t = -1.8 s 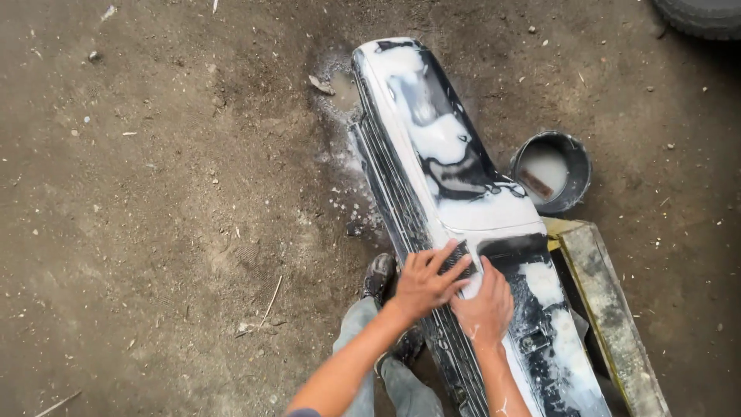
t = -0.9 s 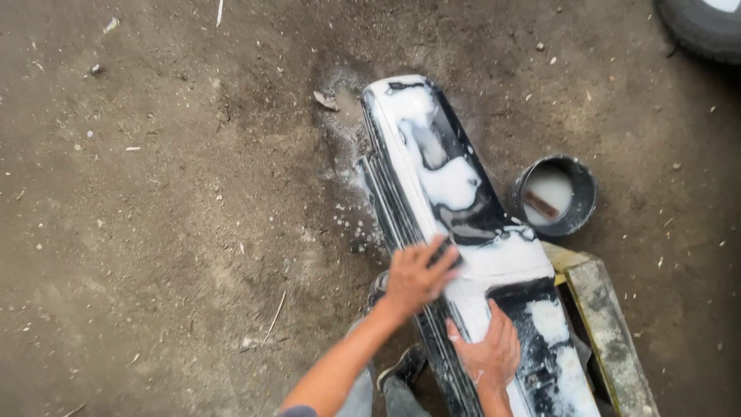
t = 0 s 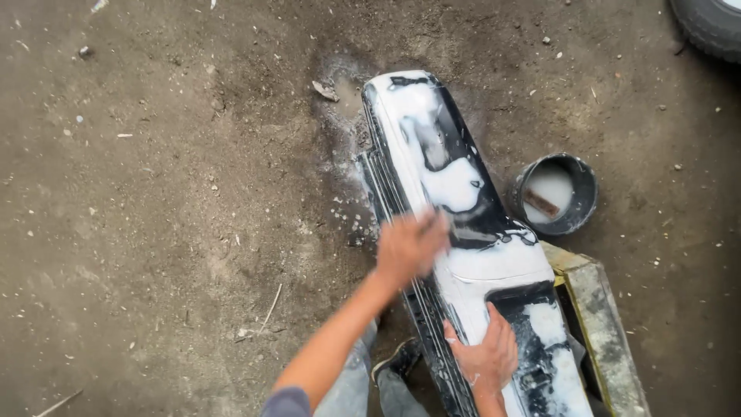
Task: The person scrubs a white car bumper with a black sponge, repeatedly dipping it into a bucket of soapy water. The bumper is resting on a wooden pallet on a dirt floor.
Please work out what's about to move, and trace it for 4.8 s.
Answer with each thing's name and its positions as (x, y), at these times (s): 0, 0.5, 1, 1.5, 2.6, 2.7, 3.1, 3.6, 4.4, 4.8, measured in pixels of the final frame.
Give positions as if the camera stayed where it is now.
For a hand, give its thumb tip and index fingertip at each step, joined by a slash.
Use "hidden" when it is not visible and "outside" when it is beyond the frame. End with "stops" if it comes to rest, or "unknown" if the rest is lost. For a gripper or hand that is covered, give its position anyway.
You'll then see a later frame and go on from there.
black sanding sponge: (432, 226) (413, 191) (395, 156) (415, 160) (554, 275) (515, 279) (502, 269) (502, 254) (548, 268) (557, 277)
left hand: (449, 234)/(444, 217) (422, 201)/(425, 183) (412, 159)/(398, 143) (429, 176)/(419, 153) (500, 222)/(509, 200) (508, 215)/(514, 196) (511, 213)/(517, 195) (508, 211)/(517, 195) (517, 218)/(537, 186) (514, 227)/(533, 195)
right hand: (448, 320)/(493, 300) (451, 327)/(495, 305) (447, 331)/(493, 309) (446, 329)/(492, 307) (536, 265)/(551, 278) (499, 268)/(525, 274) (495, 257)/(516, 264) (496, 241)/(518, 249) (545, 251)/(557, 271) (556, 262)/(565, 281)

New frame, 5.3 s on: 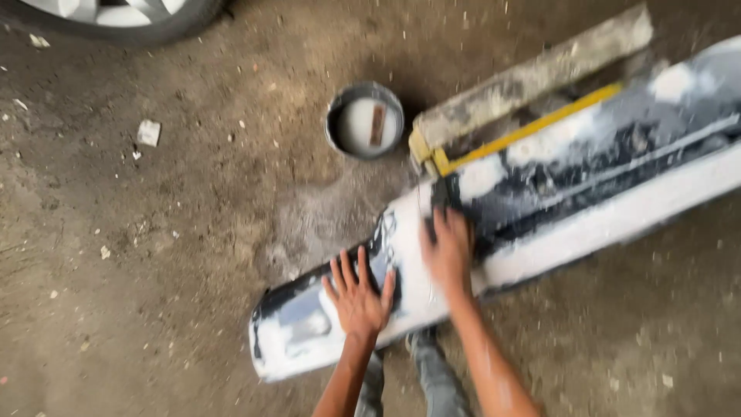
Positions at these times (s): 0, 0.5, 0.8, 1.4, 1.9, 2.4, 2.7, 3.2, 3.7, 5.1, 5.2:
black sanding sponge: (439, 221) (414, 235) (412, 226) (428, 216) (437, 189) (443, 219) (442, 221) (437, 175) (448, 219) (438, 183) (441, 190)
left hand: (391, 268)/(358, 244) (388, 269)/(359, 243) (387, 268)/(359, 243) (385, 264)/(356, 240) (390, 264)/(362, 240) (395, 260)/(368, 236) (398, 258)/(370, 235) (401, 258)/(375, 234) (403, 255)/(378, 230) (457, 193)/(445, 173) (458, 200)/(447, 179)
right hand: (422, 229)/(436, 211) (404, 254)/(415, 236) (404, 249)/(414, 221) (414, 226)/(428, 207) (424, 200)/(441, 182) (430, 217)/(446, 191) (435, 227)/(444, 202) (432, 189)/(442, 170) (434, 228)/(451, 202) (526, 203)/(532, 215) (527, 203)/(532, 216)

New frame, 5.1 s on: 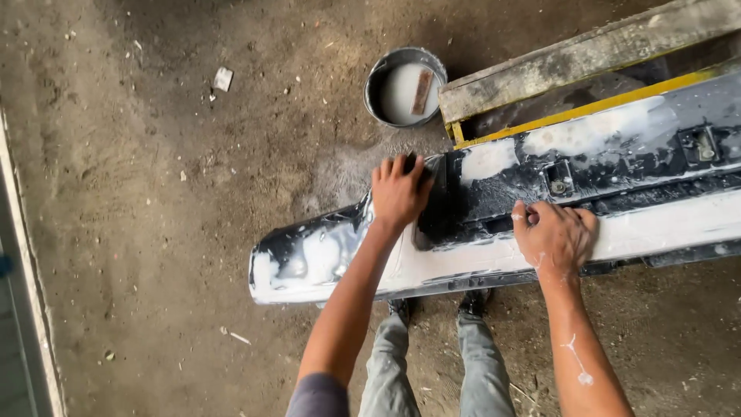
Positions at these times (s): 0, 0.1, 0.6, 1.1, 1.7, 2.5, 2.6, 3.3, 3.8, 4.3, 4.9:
black sanding sponge: (410, 168) (412, 176) (411, 206) (415, 204) (424, 163) (420, 156) (410, 225) (428, 151) (422, 210) (413, 226) (422, 159)
left hand: (431, 182)/(421, 157) (430, 189)/(421, 164) (427, 220)/(421, 194) (431, 213)/(428, 187) (439, 177)/(433, 155) (437, 170)/(427, 147) (428, 228)/(422, 199) (444, 163)/(440, 140) (437, 222)/(431, 198) (428, 235)/(420, 211) (435, 179)/(426, 158)
right hand: (516, 205)/(529, 221) (518, 205)/(530, 222) (517, 193)/(529, 208) (518, 194)/(531, 209) (518, 198)/(532, 211) (524, 196)/(537, 209) (525, 195)/(535, 209) (525, 202)/(538, 212) (528, 195)/(538, 207) (523, 200)/(537, 212) (520, 201)/(534, 213)

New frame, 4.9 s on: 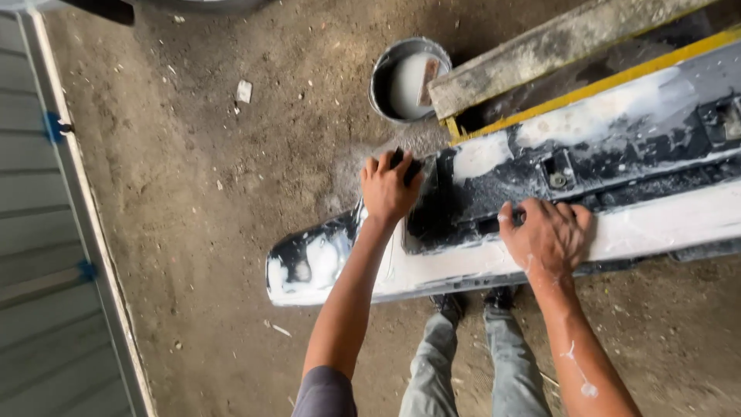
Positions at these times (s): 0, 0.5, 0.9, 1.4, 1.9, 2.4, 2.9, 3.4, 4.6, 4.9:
black sanding sponge: (404, 167) (361, 239) (337, 265) (403, 269) (483, 239) (429, 271) (353, 288) (343, 292) (382, 255) (488, 244)
left hand: (418, 187)/(408, 165) (381, 239)/(360, 222) (343, 257)/(327, 252) (408, 255)/(394, 257) (475, 234)/(446, 236) (439, 268)/(424, 259) (366, 275)/(345, 281) (364, 276)/(346, 284) (416, 243)/(391, 240) (510, 246)/(484, 233)
right hand: (505, 208)/(523, 219) (513, 204)/(526, 223) (519, 213)/(534, 229) (518, 213)/(535, 206) (513, 195)/(529, 193) (517, 197)/(530, 192) (520, 199)/(531, 192) (527, 195)/(543, 186) (525, 195)/(539, 186) (552, 202)/(553, 190)

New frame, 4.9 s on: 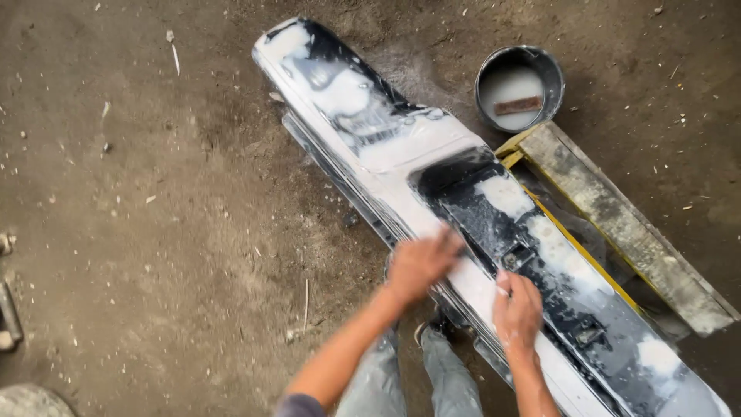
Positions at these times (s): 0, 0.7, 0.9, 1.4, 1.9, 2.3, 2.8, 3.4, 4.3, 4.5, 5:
black sanding sponge: (449, 244) (454, 270) (400, 222) (385, 184) (390, 205) (343, 181) (351, 190) (370, 224) (319, 161) (379, 214) (403, 228)
left hand: (455, 261)/(458, 238) (467, 274)/(458, 257) (419, 225)/(408, 212) (409, 197)/(394, 178) (410, 204)/(392, 191) (362, 183)/(340, 167) (377, 189)/(353, 174) (386, 231)/(378, 219) (338, 158)/(314, 148) (400, 223)/(378, 203) (420, 242)/(409, 216)
right hand: (503, 275)/(503, 271) (530, 307)/(526, 311) (533, 312)/(529, 317) (536, 312)/(534, 321) (539, 315)/(532, 329) (535, 321)/(537, 327) (498, 294)/(505, 299) (502, 285)/(511, 290) (501, 290)/(507, 299) (499, 286)/(506, 294) (495, 285)/(505, 291)

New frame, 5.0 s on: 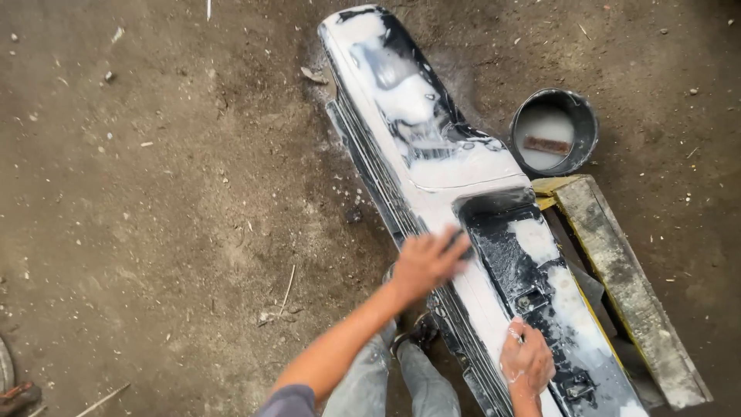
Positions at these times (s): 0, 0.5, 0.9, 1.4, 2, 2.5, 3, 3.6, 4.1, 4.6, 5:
black sanding sponge: (455, 246) (456, 213) (458, 192) (518, 169) (538, 171) (477, 188) (503, 167) (506, 159) (539, 170) (548, 169) (496, 167)
left hand: (467, 264)/(466, 236) (464, 234)/(458, 199) (462, 213)/(471, 184) (519, 186)/(534, 163) (542, 190)/(553, 164) (479, 141)/(483, 127) (480, 127)/(493, 111) (476, 127)/(492, 110) (483, 132)/(496, 115) (488, 138)/(500, 121) (486, 137)/(502, 119)
right hand: (518, 320)/(522, 327) (517, 318)/(519, 325) (511, 316)/(510, 328) (519, 323)/(519, 340) (526, 329)/(522, 345) (456, 173)/(503, 192) (488, 153)/(531, 174) (484, 151)/(530, 155) (522, 165)/(561, 172) (535, 162)/(569, 173) (528, 170)/(528, 184)

